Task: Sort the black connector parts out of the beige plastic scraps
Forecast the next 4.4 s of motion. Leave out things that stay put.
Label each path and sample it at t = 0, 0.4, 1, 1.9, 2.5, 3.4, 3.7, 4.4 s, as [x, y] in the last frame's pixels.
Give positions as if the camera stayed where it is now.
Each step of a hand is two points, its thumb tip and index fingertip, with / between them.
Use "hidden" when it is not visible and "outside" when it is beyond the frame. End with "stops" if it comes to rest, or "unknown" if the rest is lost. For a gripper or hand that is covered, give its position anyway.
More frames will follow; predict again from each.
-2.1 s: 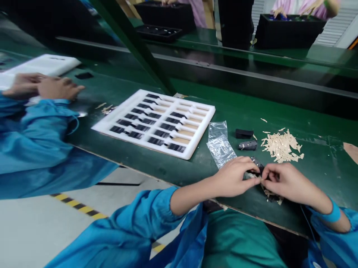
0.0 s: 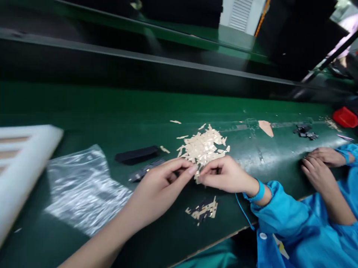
small black connector with beige backing: [197, 175] [196, 176] [199, 175] [201, 172] [196, 172] [190, 175] [194, 176] [196, 175]
left hand: [198, 169]/[195, 176] [198, 169]/[196, 174] [190, 178]/[201, 176] [193, 175]/[198, 176] [190, 176]/[195, 178] [180, 179]/[184, 182] [187, 179]/[193, 175] [192, 184]/[195, 186]
right hand: [198, 182]/[198, 183] [199, 181]/[199, 182] [199, 176]/[199, 181] [202, 174]/[207, 182] [203, 175]/[201, 180] [198, 178]/[203, 189] [195, 179]/[203, 188] [197, 178]/[201, 177]

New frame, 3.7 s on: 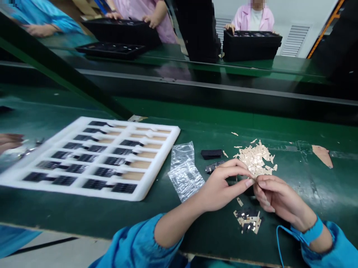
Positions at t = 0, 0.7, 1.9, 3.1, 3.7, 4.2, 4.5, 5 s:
black rectangular plastic housing: hidden [237, 183] hidden hidden [216, 172] [215, 168] [215, 171] [216, 174]
small black connector with beige backing: [255, 180] [254, 180] [257, 183] [334, 162] [284, 177] [277, 178] stops
left hand: [251, 181]/[254, 179] [251, 186]/[252, 189] [262, 184]/[253, 190] [286, 190]/[279, 176] [216, 171]/[214, 168] [215, 174]/[213, 164] [212, 174]/[212, 168] [216, 180]/[217, 170]
right hand: [257, 183]/[259, 194] [255, 182]/[256, 183] [254, 187]/[257, 190] [330, 169]/[336, 179] [285, 174]/[284, 175] [276, 176]/[277, 179] stops

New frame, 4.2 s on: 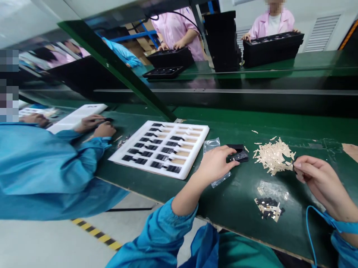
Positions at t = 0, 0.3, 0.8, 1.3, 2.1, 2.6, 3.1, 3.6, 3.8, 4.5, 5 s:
black rectangular plastic housing: [237, 156] [237, 159] [238, 162] [238, 162] [240, 161] [241, 160] [242, 155] [265, 159] [270, 164] stops
small black connector with beige backing: [294, 167] [293, 166] [292, 166] [292, 166] [283, 168] [276, 174] [280, 171] [278, 167] [277, 166] stops
left hand: [237, 162]/[236, 155] [235, 162]/[235, 158] [238, 169]/[239, 161] [242, 169]/[239, 157] [252, 161]/[252, 163] [282, 174]/[274, 178] [239, 157]/[236, 159] [267, 164]/[267, 157] [272, 171]/[272, 156] [271, 175]/[274, 158] [271, 175]/[274, 159]
right hand: [293, 164]/[295, 168] [293, 163]/[294, 168] [292, 164]/[293, 168] [292, 164]/[294, 167] [281, 169]/[283, 174] [274, 176]/[276, 182] [278, 172]/[280, 177] [278, 167]/[278, 169] [277, 165]/[277, 169] stops

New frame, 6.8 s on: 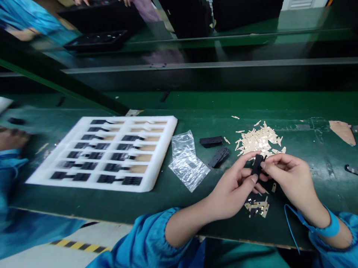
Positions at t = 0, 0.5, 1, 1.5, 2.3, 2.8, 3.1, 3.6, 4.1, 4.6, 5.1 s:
black rectangular plastic housing: [257, 165] [256, 165] [256, 165] [257, 165] [257, 164] [257, 167] [257, 166] [256, 169] [258, 170] [258, 179] [295, 184]
left hand: [258, 177]/[260, 154] [257, 176]/[257, 154] [257, 176]/[258, 154] [257, 176]/[258, 155] [257, 176]/[258, 153] [257, 177]/[260, 154] [257, 173]/[261, 154] [252, 175]/[264, 159] [252, 176]/[262, 168] [257, 180]/[262, 181] [266, 184]/[266, 162]
right hand: [261, 165]/[264, 166] [262, 163]/[264, 164] [259, 167]/[263, 173] [258, 166]/[263, 173] [256, 168]/[263, 176] [259, 164]/[266, 175] [258, 168]/[265, 175] [259, 169]/[267, 179] [267, 163]/[271, 167] [264, 172]/[273, 168] [302, 197]/[304, 192]

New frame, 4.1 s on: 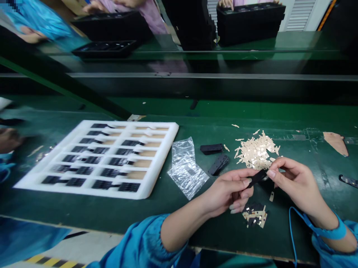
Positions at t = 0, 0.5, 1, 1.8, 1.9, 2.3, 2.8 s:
black rectangular plastic housing: [257, 178] [257, 187] [293, 193] [338, 203] [338, 202] [333, 199] [333, 199]
flat black part with metal contacts: [348, 181] [348, 181] [348, 181] [348, 181] [348, 181] [346, 177] [338, 188]
left hand: [252, 184]/[261, 176] [256, 188]/[261, 189] [265, 192]/[264, 170] [264, 198]/[264, 186] [265, 197]/[265, 185] [261, 192]/[262, 182] [263, 192]/[263, 182]
right hand: [266, 171]/[269, 175] [263, 181]/[271, 176] [300, 206]/[302, 201] [341, 208]/[341, 202] [346, 209]/[347, 202] outside outside

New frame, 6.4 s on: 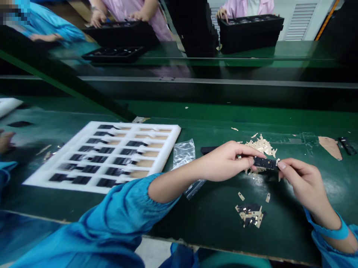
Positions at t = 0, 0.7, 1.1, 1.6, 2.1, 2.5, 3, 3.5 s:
flat black part with metal contacts: [266, 163] [258, 120] [246, 119] stops
small black connector with beige backing: hidden hidden hidden hidden [253, 196] [256, 195] [256, 180] [258, 181]
left hand: [251, 162]/[268, 161] [251, 119]/[255, 119] [247, 127]/[248, 126] [251, 202]/[249, 203] [251, 205]/[241, 206] [250, 195]/[254, 191] [250, 178]/[248, 179] [253, 184]/[256, 185]
right hand: [278, 164]/[278, 176] [274, 161]/[271, 160] [260, 195]/[257, 195] [256, 203]/[257, 208] [256, 194]/[256, 200] [255, 201]/[260, 206] [258, 184]/[257, 189] [257, 181]/[256, 185]

